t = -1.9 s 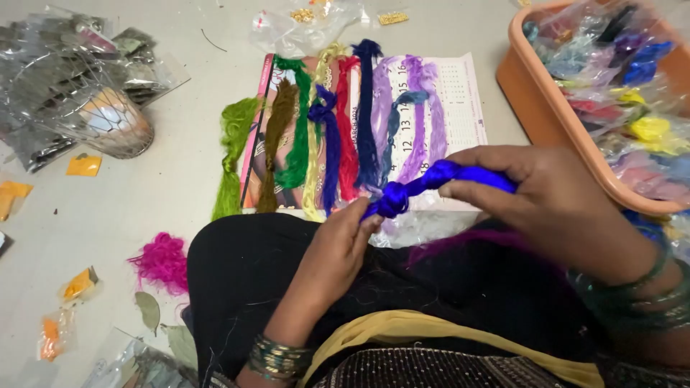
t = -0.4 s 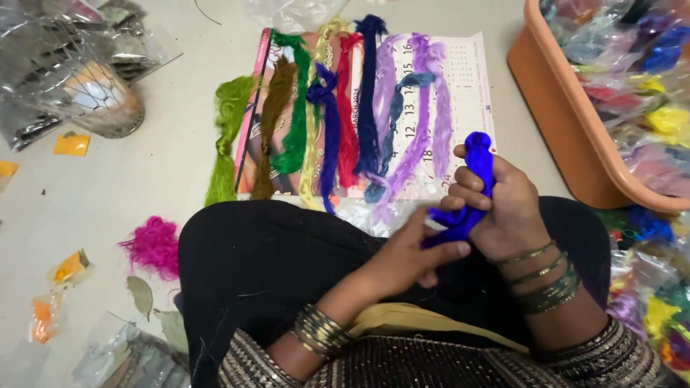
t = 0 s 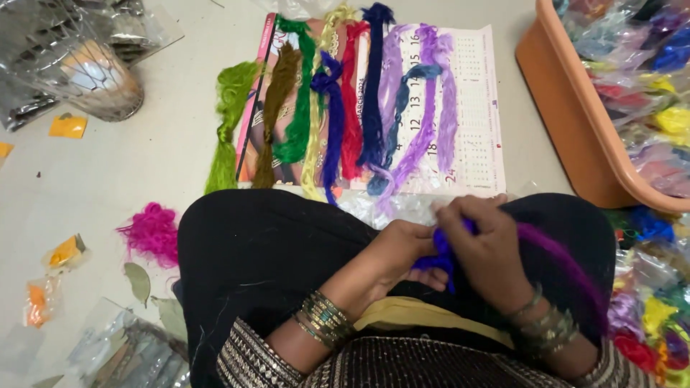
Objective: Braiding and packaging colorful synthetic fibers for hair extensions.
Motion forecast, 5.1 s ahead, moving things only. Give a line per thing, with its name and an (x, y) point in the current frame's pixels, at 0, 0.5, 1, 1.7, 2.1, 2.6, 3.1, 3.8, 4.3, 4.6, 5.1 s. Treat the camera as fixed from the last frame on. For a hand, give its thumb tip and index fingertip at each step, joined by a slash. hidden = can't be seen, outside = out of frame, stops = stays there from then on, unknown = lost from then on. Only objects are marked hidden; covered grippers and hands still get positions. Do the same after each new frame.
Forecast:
royal blue fiber bundle: (444, 250) (446, 249) (448, 186) (454, 182) (462, 190) (445, 181) (452, 172) (414, 188) (530, 224) (532, 171) (456, 177)
small clear plastic bag: hidden hidden hidden hidden hidden (399, 194) (371, 168) (369, 157) (361, 163) (367, 165) (380, 163)
left hand: (442, 240)/(450, 252) (411, 223)/(411, 207) (327, 159)/(325, 148) (306, 150)/(306, 141) (337, 171)/(339, 163) (386, 192)/(380, 196) (357, 167)/(358, 168) (380, 164)/(391, 151) (370, 162)/(370, 155) (371, 161)/(375, 155) (382, 162)/(377, 155)
right hand: (445, 211)/(441, 225) (437, 242)/(426, 235) (434, 185)/(426, 165) (456, 197)/(448, 193) (451, 197)/(451, 194) (430, 179)/(420, 176) (439, 179)/(434, 162) (406, 161)/(397, 164) (513, 227)/(514, 212) (504, 170)/(518, 150) (421, 199)/(413, 151)

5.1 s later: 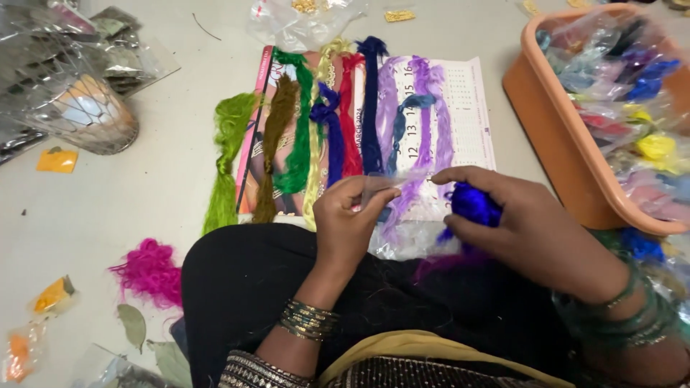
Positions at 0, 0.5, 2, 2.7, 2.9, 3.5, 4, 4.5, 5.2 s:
royal blue fiber bundle: (472, 207) (440, 216) (477, 216) (481, 227) (471, 237) (466, 233) (483, 233) (490, 207) (474, 221)
small clear plastic bag: (394, 192) (390, 196) (420, 198) (423, 202) (424, 200) (410, 198) (403, 199) (382, 181) (393, 193)
left hand: (394, 191)/(389, 183) (393, 192)/(390, 182) (410, 195)/(399, 188) (408, 205)/(411, 195) (406, 202)/(412, 195) (397, 182)/(410, 177) (399, 186)/(420, 181) (402, 195)/(404, 189) (406, 196)/(415, 201)
right hand: (438, 229)/(426, 180) (416, 231)/(396, 188) (446, 201)/(446, 191) (450, 211)/(444, 194) (443, 228)/(423, 207) (439, 237)/(419, 214) (455, 222)/(442, 204) (474, 209)/(463, 180) (458, 224)/(450, 196)

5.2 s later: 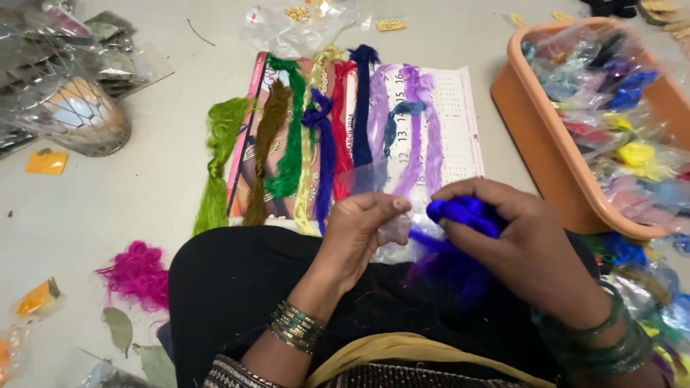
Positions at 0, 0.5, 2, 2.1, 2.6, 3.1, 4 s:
royal blue fiber bundle: (461, 224) (485, 249) (450, 225) (446, 228) (434, 219) (415, 231) (412, 224)
small clear plastic bag: (383, 199) (382, 195) (427, 211) (423, 207) (425, 208) (408, 213) (392, 212)
left hand: (396, 201)/(405, 207) (400, 201)/(400, 212) (423, 239)/(433, 222) (417, 230)/(430, 214) (419, 242)/(430, 233) (419, 245)/(429, 230) (400, 202)/(411, 193)
right hand: (446, 227)/(438, 200) (471, 212)/(450, 208) (440, 238)/(429, 213) (446, 247)/(429, 207) (434, 231)/(443, 195) (439, 229)/(438, 207) (427, 258)/(405, 213)

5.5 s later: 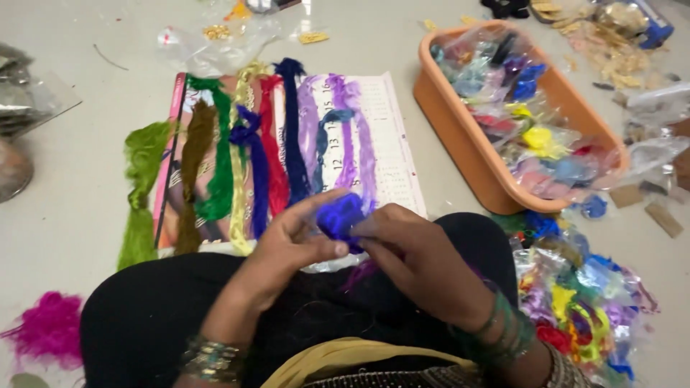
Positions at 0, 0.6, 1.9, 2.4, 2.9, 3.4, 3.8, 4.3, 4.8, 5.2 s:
royal blue fiber bundle: (341, 219) (362, 234) hidden hidden hidden hidden hidden hidden (596, 150) (596, 150)
small clear plastic bag: (342, 221) (362, 232) hidden hidden hidden hidden hidden hidden (596, 150) (596, 150)
lavender fiber bundle: (364, 149) (364, 149) (364, 149) (359, 145) (383, 142) (396, 148) (391, 161) (389, 155) (384, 116) (373, 159)
left hand: (343, 248)/(347, 195) (372, 240)/(371, 236) (215, 219)/(223, 217) (268, 225)/(284, 226) (277, 242)/(289, 242) (277, 247)/(288, 247) (281, 255)/(288, 253) (280, 255)/(287, 254) (294, 222)/(294, 205) (351, 190)/(364, 173)
right hand: (364, 249)/(353, 236) (383, 256)/(386, 241) unknown

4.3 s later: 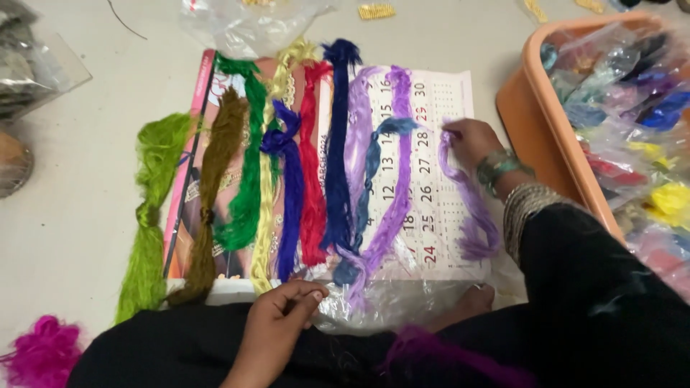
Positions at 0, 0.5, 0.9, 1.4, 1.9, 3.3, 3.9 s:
lavender fiber bundle: (461, 185) (514, 220) outside outside outside outside outside
left hand: (320, 297)/(327, 293) (342, 272)/(345, 250) (449, 334)/(467, 299) outside (393, 339)/(394, 298) (408, 348)/(405, 311) (420, 290)/(423, 304)
right hand: (454, 139)/(444, 126) (497, 150)/(481, 138) (560, 275)/(512, 240) outside/(452, 372) (610, 291)/(563, 247) outside/(582, 355) (642, 280)/(598, 242)

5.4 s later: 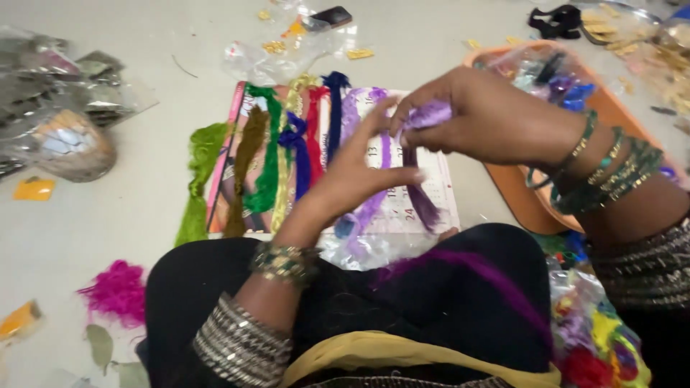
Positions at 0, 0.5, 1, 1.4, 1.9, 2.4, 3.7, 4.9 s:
lavender fiber bundle: (413, 162) (396, 189) (392, 246) (406, 236) (404, 238) (395, 239) (382, 233) (398, 223)
left hand: (418, 181)/(395, 110) (343, 210)/(348, 231) (385, 221)/(411, 236) (408, 251)/(424, 253) (400, 256)/(406, 258) (379, 235)/(395, 248) (375, 241)/(382, 260) (395, 231)/(395, 203)
right hand: (408, 138)/(397, 129) (450, 179)/(439, 173) (418, 254)/(405, 235) (419, 218)/(404, 215) (415, 221)/(402, 211) (419, 244)/(411, 228) (395, 266)/(389, 246) (419, 234)/(421, 237)

